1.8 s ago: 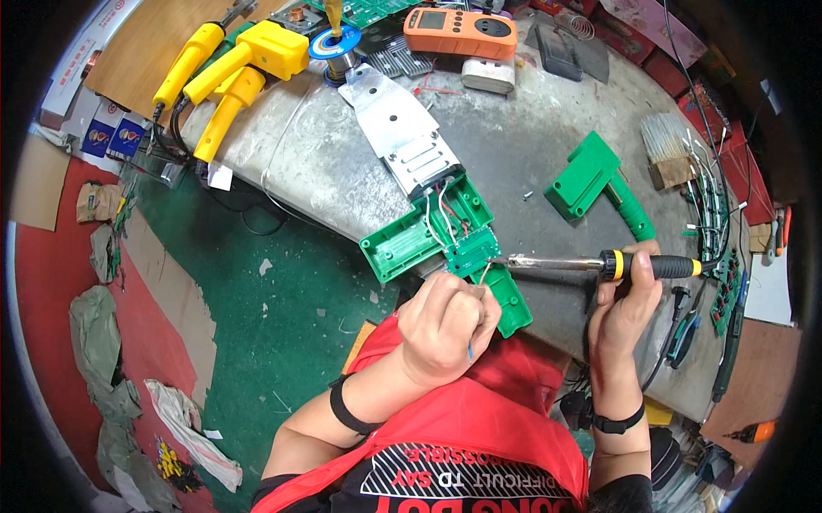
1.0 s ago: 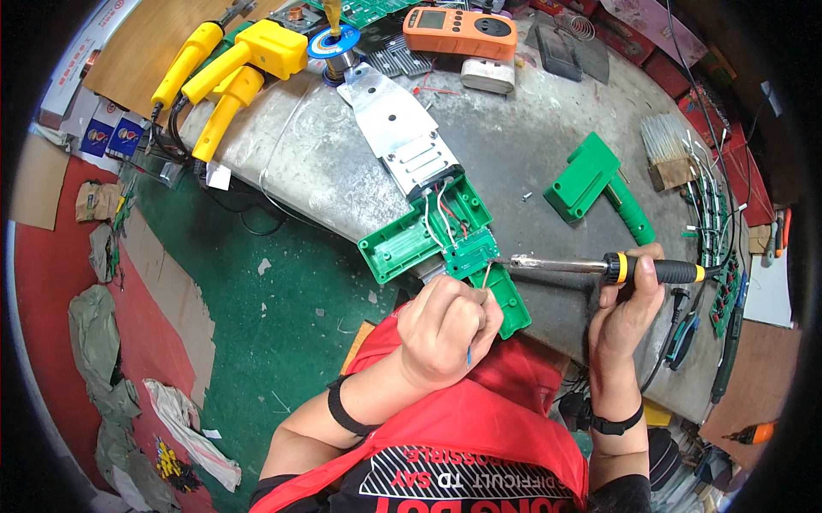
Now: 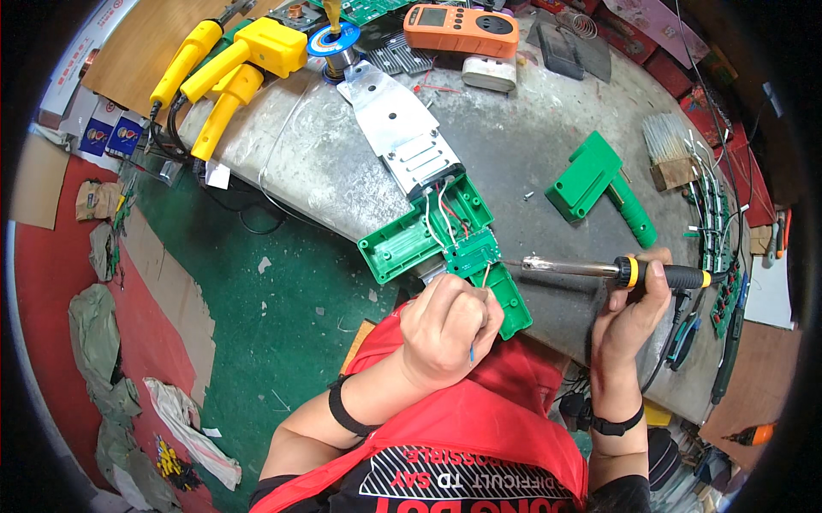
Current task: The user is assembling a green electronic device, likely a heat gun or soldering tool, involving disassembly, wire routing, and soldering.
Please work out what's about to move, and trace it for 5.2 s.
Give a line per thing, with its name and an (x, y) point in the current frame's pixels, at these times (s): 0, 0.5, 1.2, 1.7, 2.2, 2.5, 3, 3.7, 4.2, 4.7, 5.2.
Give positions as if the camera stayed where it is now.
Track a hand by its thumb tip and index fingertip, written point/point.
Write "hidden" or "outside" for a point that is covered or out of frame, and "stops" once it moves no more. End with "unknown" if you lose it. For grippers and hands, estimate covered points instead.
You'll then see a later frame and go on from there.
black and yellow soldering iron: (624, 271) (628, 275) (619, 341) (647, 338) (665, 318) (669, 318) (672, 306) (645, 249) (527, 178) (517, 204) (624, 234)
black power cord with plug: (480, 309) (482, 310) (483, 304) (481, 293) (470, 339) (469, 343) (487, 367) (497, 267) (488, 269) stops
left hand: (480, 290)/(471, 318) (481, 291)/(473, 319) (478, 288)/(472, 314) (488, 286)/(477, 301) (444, 358)/(425, 323) (433, 324)/(453, 304) (489, 324)/(488, 314) (498, 280)/(498, 281) (491, 287)/(495, 285) (485, 290)/(492, 285) (493, 290)/(495, 282)
right hand: (658, 258)/(640, 264) (663, 261)/(643, 273) (637, 363)/(651, 329) (676, 355)/(677, 330) (706, 318)/(683, 311) (706, 322)/(688, 310) (713, 306)/(688, 295) (679, 232)/(659, 238) (576, 169)/(535, 163) (562, 204)/(531, 194) (659, 220)/(635, 222)

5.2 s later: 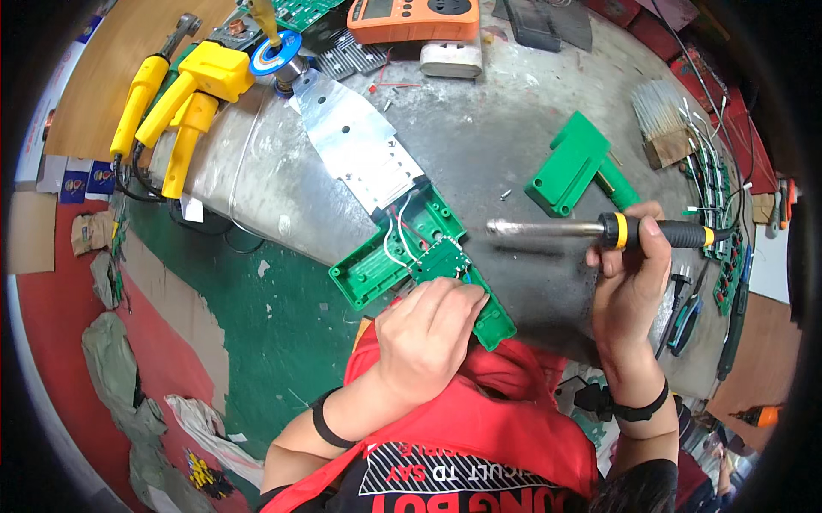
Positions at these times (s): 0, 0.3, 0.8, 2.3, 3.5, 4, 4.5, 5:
black and yellow soldering iron: (614, 231) (619, 229) (616, 223) (599, 222) (680, 209) (594, 8) (573, 18) (573, 18)
black power cord with plug: (462, 277) (471, 273) (477, 262) (477, 268) (473, 274) (473, 277) (474, 279) (637, 343)
small green circuit board: (441, 260) (448, 254) (453, 247) (453, 243) (455, 244) (455, 248) (452, 245) (414, 254)
left hand: (474, 298)/(473, 293) (474, 301)/(470, 295) (479, 279)/(464, 279) (475, 279)/(456, 261) (476, 281)/(458, 261) (487, 289)/(468, 266) (486, 286)/(466, 263) (431, 289)/(435, 276)
right hand: (653, 216)/(626, 216) (657, 212)/(631, 215) (653, 205)/(630, 210) (628, 196)/(619, 211) (716, 201)/(694, 192) (591, 34)/outside (713, 224)/(715, 193) (657, 344)/(672, 331)

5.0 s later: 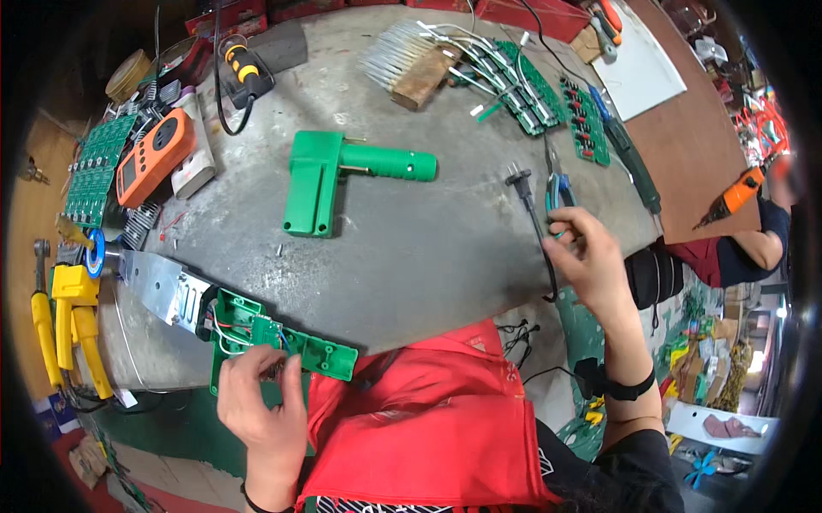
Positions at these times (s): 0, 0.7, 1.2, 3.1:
open green heating tool with metal plate: (221, 317) (215, 298) (280, 294) (286, 306)
black power cord with plug: (546, 250) (533, 243) (520, 236) (520, 236)
small green circuit board: (267, 333) (268, 330) (268, 330) (327, 301)
left hand: (283, 356)/(269, 348) (183, 318)/(205, 258) (264, 333)/(245, 267) (265, 271)/(257, 266)

